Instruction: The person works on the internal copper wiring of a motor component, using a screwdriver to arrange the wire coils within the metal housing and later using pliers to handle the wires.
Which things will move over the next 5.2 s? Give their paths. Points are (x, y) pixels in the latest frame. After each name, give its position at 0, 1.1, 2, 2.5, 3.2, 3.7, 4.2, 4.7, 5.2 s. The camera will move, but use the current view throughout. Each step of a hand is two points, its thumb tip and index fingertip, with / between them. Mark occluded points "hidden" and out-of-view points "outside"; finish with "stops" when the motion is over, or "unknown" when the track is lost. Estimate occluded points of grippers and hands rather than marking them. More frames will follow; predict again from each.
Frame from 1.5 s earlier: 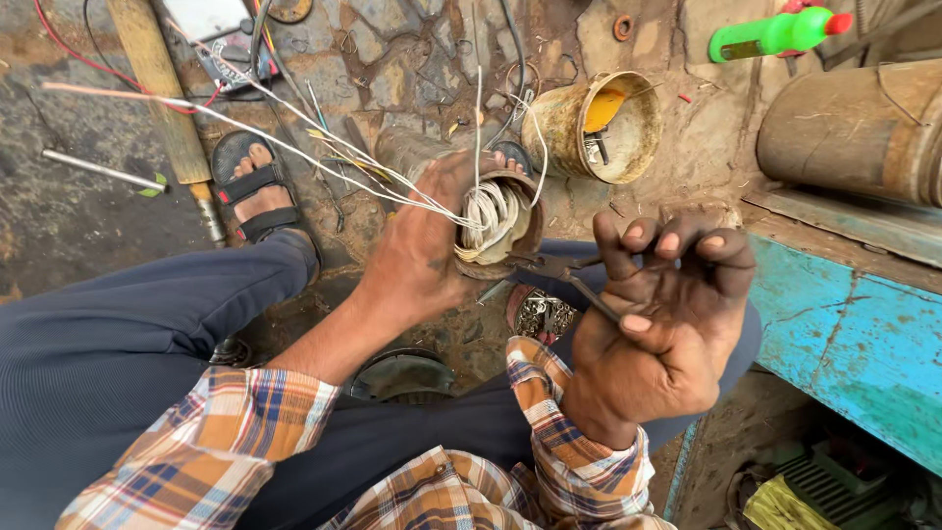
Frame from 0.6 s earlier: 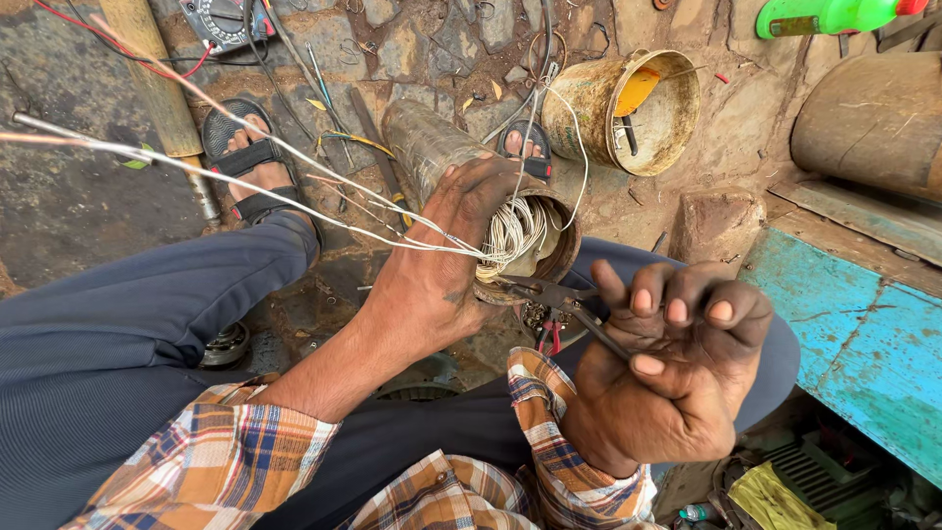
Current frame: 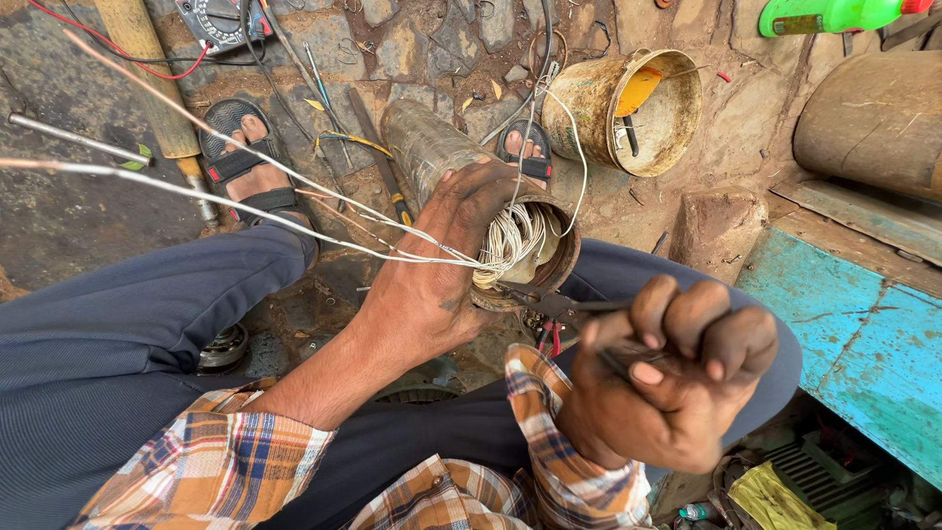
cylindrical metal motor housing with white wire coils: (474, 199) (481, 229) (487, 207) (494, 207) (468, 194) (458, 194) (449, 198) (451, 196) (462, 203)
dark metal pliers: (580, 312) (790, 433) (627, 242) (627, 242) (621, 242) (622, 241) (624, 235) (664, 277) (705, 319)
left hand: (520, 309)/(515, 183) (497, 313)/(510, 195) (490, 311)/(483, 173) (509, 307)/(511, 193) (490, 306)/(499, 194) (480, 281)/(489, 203) (501, 279)/(496, 195) (488, 278)/(496, 198) (495, 270)/(498, 195)
right hand: (657, 369)/(710, 362) (941, 496)/outside (569, 326)/(523, 287) (556, 315)/(518, 285) (559, 315)/(523, 290) (552, 319)/(516, 286) (559, 315)/(523, 289) (565, 322)/(530, 295) (592, 338)/(541, 288)

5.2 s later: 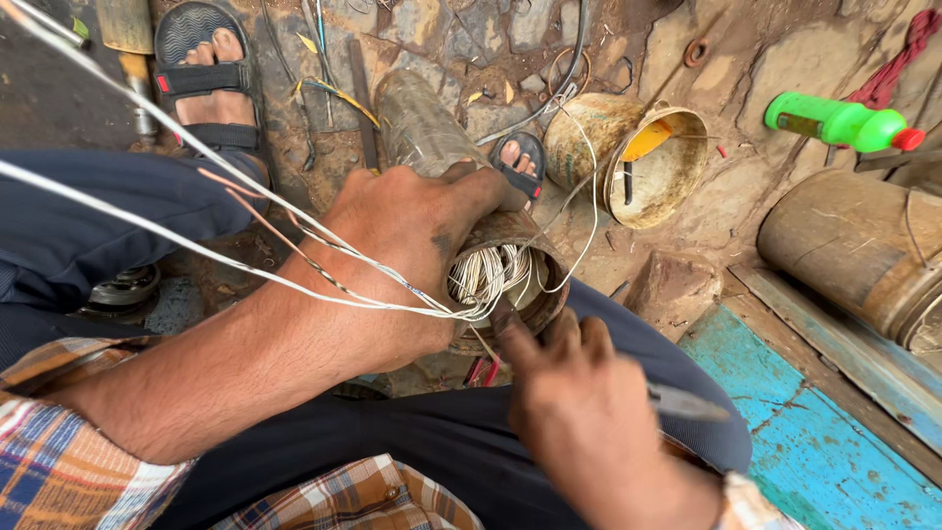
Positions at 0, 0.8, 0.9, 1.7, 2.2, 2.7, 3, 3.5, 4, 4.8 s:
cylindrical metal motor housing with white wire coils: (464, 199) (458, 186) (456, 185) (447, 183) (437, 185) (460, 213) (444, 225) (444, 230) (459, 271) (467, 286)
dark metal pliers: (655, 397) (619, 332) (618, 331) (626, 326) (615, 317) hidden hidden hidden hidden hidden
left hand: (473, 283)/(506, 204) (477, 306)/(500, 207) (473, 313)/(500, 209) (456, 311)/(493, 199) (449, 308)/(494, 204) (457, 303)/(496, 190) (493, 302)/(500, 233) (504, 243)/(462, 251) (489, 311)/(498, 219) (436, 295)/(429, 267)
right hand: (538, 379)/(506, 312) (525, 375)/(496, 328) (525, 377)/(495, 327) (521, 359)/(498, 319) (507, 352)/(496, 310) (516, 327)/(510, 310) (507, 315)/(498, 297) (499, 323)/(484, 292) (556, 336)/(576, 309) (540, 302)/(553, 300)

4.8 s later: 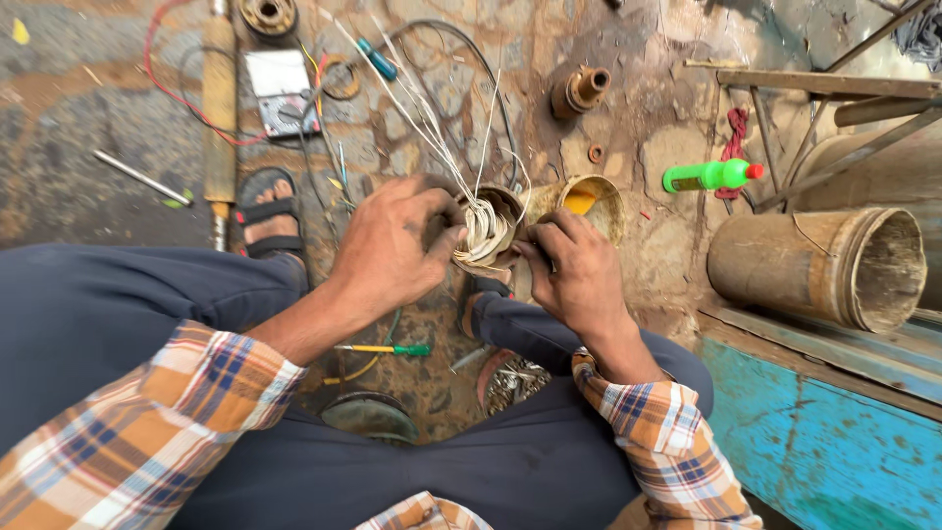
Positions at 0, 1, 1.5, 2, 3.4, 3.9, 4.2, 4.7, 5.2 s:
cylindrical metal motor housing with white wire coils: (474, 224) (440, 236) (459, 226) (455, 226) (461, 220) (473, 230) (468, 227) (472, 225) (487, 218)
dark metal pliers: hidden (724, 301) (567, 257) (547, 248) (561, 240) (626, 250) (623, 262) (565, 299) hidden
left hand: (459, 234)/(451, 218) (432, 226)/(425, 209) (478, 234)/(487, 211) (493, 248)/(500, 222) (497, 231)/(507, 219) (502, 228)/(505, 210) (517, 199)/(509, 180) (488, 219)/(491, 203) (501, 214)/(496, 205)
right hand: (522, 245)/(528, 238) (774, 306)/(842, 279) (619, 276)/(660, 216) (593, 266)/(616, 232) (608, 250)/(646, 241) (689, 250)/(728, 214) (672, 242)/(689, 209) (548, 219)/(550, 208) (515, 220)/(520, 205)

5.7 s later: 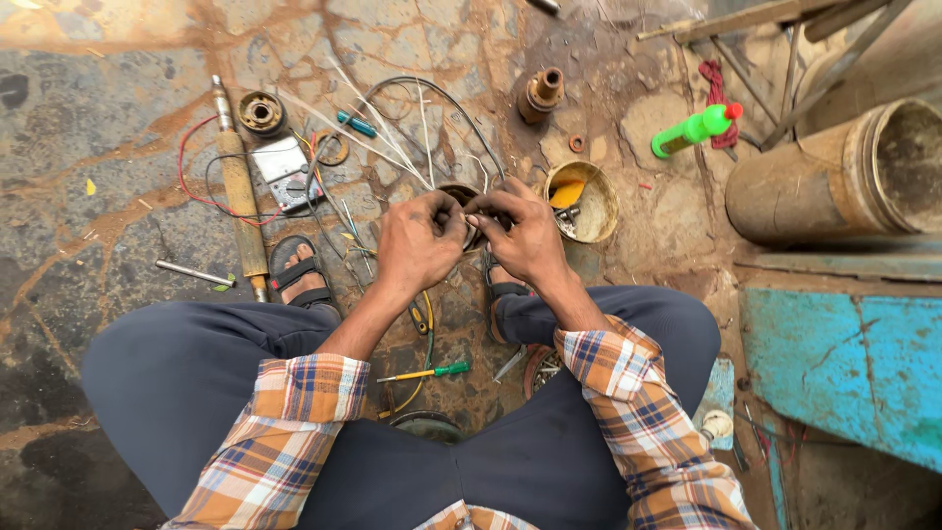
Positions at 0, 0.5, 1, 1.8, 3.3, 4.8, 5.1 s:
cylindrical metal motor housing with white wire coils: (449, 218) (353, 192) (353, 192) (353, 192) (449, 210) (392, 189) (419, 215)
left hand: (462, 215)/(456, 212) (366, 190)/(377, 197) (103, 182)/(107, 204) (133, 166)/(145, 174) (472, 234)/(467, 230) (384, 198)/(374, 200) (414, 196)/(401, 198)
right hand: (473, 222)/(472, 207) (545, 188)/(546, 179) (446, 291)/(456, 287) (400, 326)/(422, 324) (487, 228)/(483, 210) (491, 340)/(495, 344) (498, 336)/(502, 344)

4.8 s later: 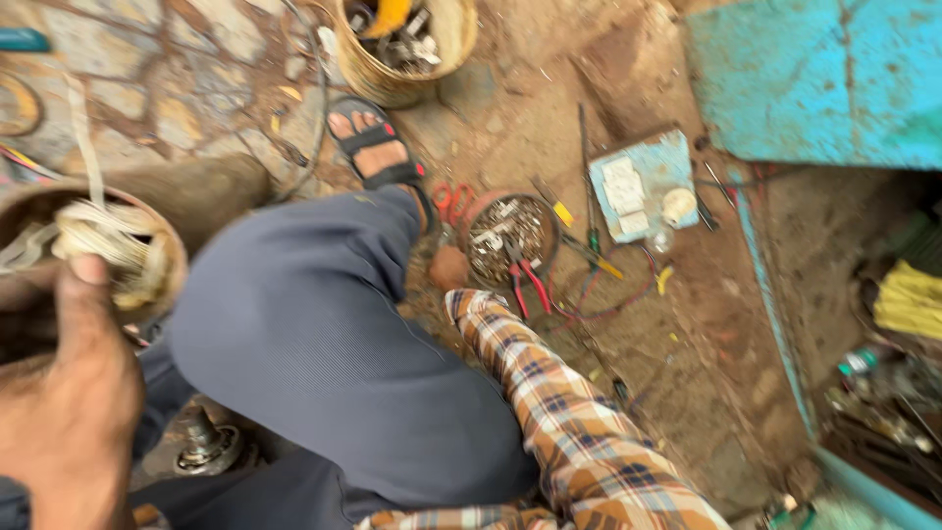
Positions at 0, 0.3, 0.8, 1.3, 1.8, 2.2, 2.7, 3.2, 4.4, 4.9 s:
cylindrical metal motor housing with white wire coils: (125, 228) (197, 233) stops
red-handled scissors: (452, 211) (464, 211) (479, 212) (520, 215) (393, 271) (358, 243) (354, 239) (323, 105) hidden (360, 255)
left hand: (91, 282)/(89, 284) (132, 251)/(116, 264) outside (241, 295)/(213, 282) (217, 301)/(209, 286) (219, 299)/(212, 283) (226, 297)/(213, 283) (223, 295)/(212, 280) (226, 296)/(218, 282) (237, 289)/(226, 273)
right hand: (435, 248)/(442, 249) (440, 242)/(449, 246) (592, 184)/(602, 185) (425, 89)/(446, 87) (283, 259)/(275, 219) (256, 275)/(243, 235) (243, 272)/(231, 257) (280, 181)/(234, 178) (292, 254)/(276, 216) (253, 269)/(232, 245)

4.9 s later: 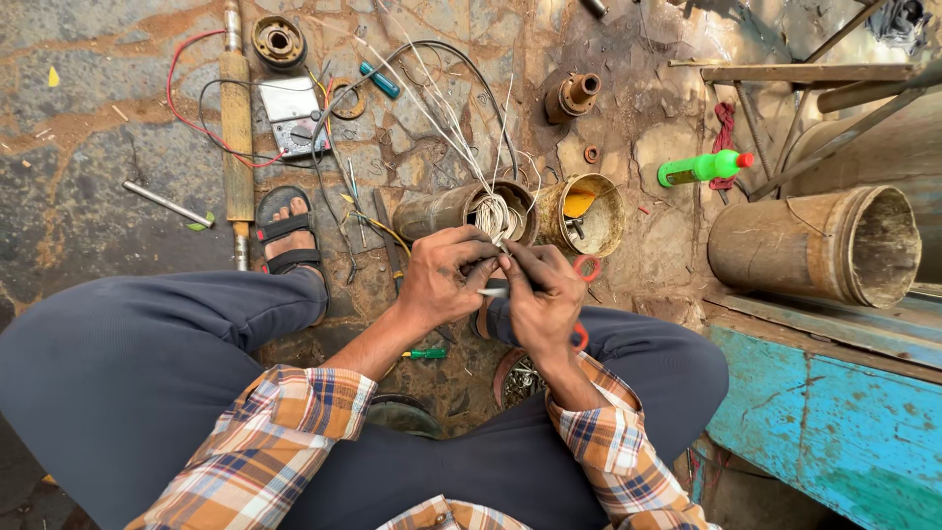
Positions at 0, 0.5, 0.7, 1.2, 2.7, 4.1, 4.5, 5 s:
red-handled scissors: (552, 297) (571, 238) (580, 213) (569, 187) (763, 286) (553, 312) (567, 288) (631, 185)
right hand: (504, 260)/(508, 240) (623, 235)/(627, 208) (526, 261)/(511, 231) (527, 260)/(489, 251) (719, 250)/(713, 223) (506, 260)/(513, 234) (512, 258)/(510, 243) (566, 230)/(548, 206)

